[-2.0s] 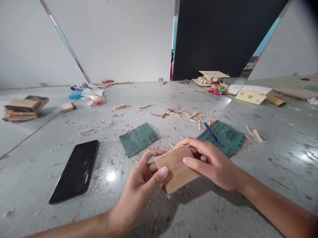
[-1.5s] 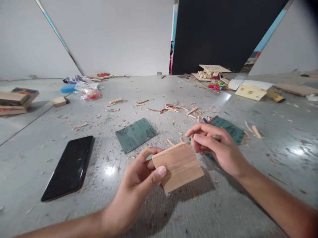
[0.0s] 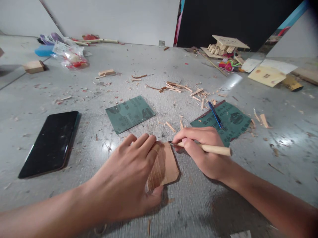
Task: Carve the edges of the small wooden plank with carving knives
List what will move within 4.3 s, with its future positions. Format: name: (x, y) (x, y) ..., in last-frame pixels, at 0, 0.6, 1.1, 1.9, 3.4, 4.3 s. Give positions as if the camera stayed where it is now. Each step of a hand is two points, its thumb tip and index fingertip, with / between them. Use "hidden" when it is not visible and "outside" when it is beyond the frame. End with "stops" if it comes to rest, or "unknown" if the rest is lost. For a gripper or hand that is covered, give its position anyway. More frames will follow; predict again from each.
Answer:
wooden-handled carving knife: (201, 147) (200, 147) (196, 149) (197, 163) (200, 154) (199, 162)
left hand: (162, 183)/(157, 161) (162, 183)/(157, 160) (169, 185)/(161, 157) (173, 186)/(163, 151) (174, 183)/(162, 156) (174, 184)/(162, 154)
right hand: (183, 138)/(176, 149) (181, 138)/(176, 149) (177, 139)/(178, 153) (179, 147)/(176, 159) (183, 141)/(175, 152) (182, 148)/(174, 158)

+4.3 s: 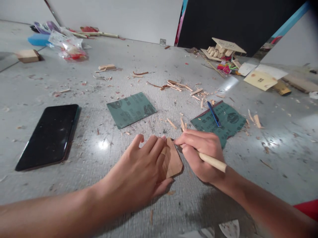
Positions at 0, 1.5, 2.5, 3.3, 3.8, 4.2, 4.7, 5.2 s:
wooden-handled carving knife: (201, 156) (224, 210) (208, 142) (233, 148) (225, 144) (218, 146) (217, 156) (212, 162)
left hand: (175, 177)/(164, 150) (171, 171)/(158, 152) (177, 180)/(174, 132) (173, 180)/(170, 145) (175, 180)/(170, 144) (174, 180)/(170, 145) (175, 180)/(168, 146) (174, 178)/(169, 148)
right hand: (185, 143)/(177, 152) (200, 185)/(186, 188) (187, 135)/(184, 132) (207, 139)/(203, 144) (241, 115)/(233, 153) (233, 119)/(224, 156) (229, 137)/(234, 166) (208, 149)/(229, 170)

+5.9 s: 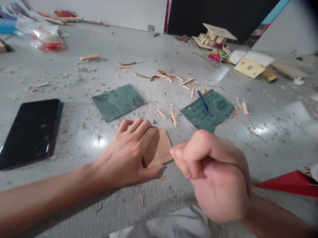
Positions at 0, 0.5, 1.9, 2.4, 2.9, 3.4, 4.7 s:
wooden-handled carving knife: (191, 161) (192, 143) (189, 138) (179, 137) (182, 155) hidden (191, 141)
left hand: (162, 163)/(157, 136) (163, 165)/(159, 134) (165, 166)/(158, 135) (164, 166)/(158, 135) (164, 163)/(158, 136) (162, 164)/(156, 138) (156, 164)/(158, 128)
right hand: (189, 159)/(200, 177) (208, 123)/(218, 133) (198, 119)/(205, 126) (180, 109)/(187, 119) (187, 135)/(194, 150) (174, 151)/(179, 171) (205, 121)/(210, 128)

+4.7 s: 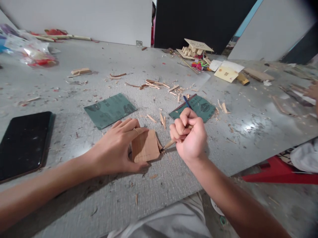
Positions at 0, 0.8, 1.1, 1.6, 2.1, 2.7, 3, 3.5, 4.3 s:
small wooden plank: (145, 146) (145, 147) (145, 147) (145, 147) (144, 146) (142, 148) (144, 146) (145, 147) (150, 154)
wooden-handled carving knife: (175, 139) (165, 131) (162, 132) (162, 138) (158, 133) (170, 132) (169, 123) (177, 117) (174, 128)
left hand: (148, 164)/(148, 131) (150, 165)/(147, 136) (150, 165)/(146, 136) (151, 164)/(147, 136) (150, 162)/(145, 136) (147, 165)/(146, 135) (147, 162)/(148, 132) (151, 163)/(149, 130) (155, 171)/(151, 142)
right hand: (185, 121)/(189, 126) (168, 113)/(173, 119) (166, 115)/(168, 123) (166, 128)/(167, 139) (161, 112)/(163, 124) (176, 115)/(176, 124) (172, 107)/(178, 127) (176, 105)/(180, 126) (181, 107)/(188, 130)

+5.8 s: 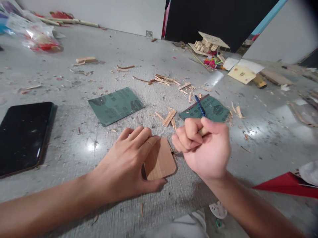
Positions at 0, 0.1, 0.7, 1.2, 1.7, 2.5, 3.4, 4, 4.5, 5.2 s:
small wooden plank: (159, 159) (159, 159) (158, 159) (157, 161) (161, 157) (156, 160) (156, 159) (155, 160) (154, 169) (148, 161)
wooden-handled carving knife: (191, 140) (194, 138) (178, 137) (184, 132) (200, 125) (195, 135) (192, 136) (191, 135) (194, 136) (205, 125)
left hand: (164, 180)/(159, 147) (164, 180)/(159, 145) (165, 178)/(158, 151) (161, 181)/(160, 145) (155, 176)/(163, 132) (159, 178)/(162, 144) (162, 178)/(157, 152) (157, 176)/(160, 147) (152, 193)/(166, 144) (147, 187)/(156, 132)
right hand: (201, 115)/(203, 142) (207, 112)/(208, 140) (175, 115)/(185, 141) (191, 105)/(195, 125) (200, 111)/(209, 130) (211, 113)/(213, 138) (195, 123)/(199, 147) (193, 118)/(199, 142) (198, 118)/(203, 139) (188, 118)/(199, 132)

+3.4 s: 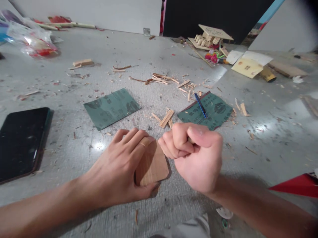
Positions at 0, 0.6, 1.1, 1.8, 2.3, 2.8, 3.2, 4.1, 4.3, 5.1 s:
small wooden plank: (152, 164) (150, 165) (144, 178) (136, 170) (132, 177) (129, 184) (129, 186) (146, 160) (147, 153) (153, 161)
wooden-handled carving knife: (183, 143) (184, 141) (186, 141) (199, 129) (197, 142) (192, 171) (195, 146) (187, 131) (193, 118) (185, 139)
left hand: (157, 184)/(153, 156) (152, 181)/(155, 151) (143, 203)/(156, 151) (135, 198)/(144, 138) unknown
right hand: (184, 128)/(193, 154) (184, 122)/(194, 147) (190, 121)/(198, 144) (179, 122)/(193, 136) (164, 146)/(150, 136) (164, 159)/(160, 163) (170, 142)/(172, 148) (175, 123)/(173, 127) (177, 113)/(195, 128) (176, 124)/(194, 141)

